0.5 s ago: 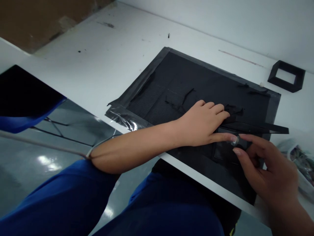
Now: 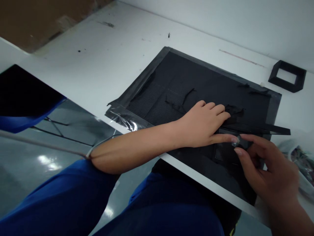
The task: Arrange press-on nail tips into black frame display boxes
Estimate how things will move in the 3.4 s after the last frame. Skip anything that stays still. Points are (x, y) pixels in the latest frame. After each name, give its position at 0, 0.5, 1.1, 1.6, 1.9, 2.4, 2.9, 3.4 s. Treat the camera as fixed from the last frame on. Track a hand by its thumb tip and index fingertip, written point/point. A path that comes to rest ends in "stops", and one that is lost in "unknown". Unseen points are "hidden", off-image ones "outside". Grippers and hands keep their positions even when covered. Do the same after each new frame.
gray-green press-on nail tip: (235, 142) (238, 142) (235, 140) (223, 142) (224, 139) stops
small bunch of dark glossy nail tips: (244, 143) (244, 143) (240, 145) (233, 144) (234, 142) (236, 144) (241, 148) (248, 151)
left hand: (239, 143)/(229, 117) (239, 145)/(229, 117) (224, 128)/(228, 119) (223, 129)/(228, 119) (222, 128)/(228, 119) (219, 127)/(227, 120) stops
right hand: (239, 148)/(241, 136) (237, 149)/(240, 138) (235, 149)/(238, 137) (225, 149)/(230, 139) (227, 145)/(230, 133) (235, 152)/(238, 142) (238, 148)/(237, 143) (251, 149)/(244, 146)

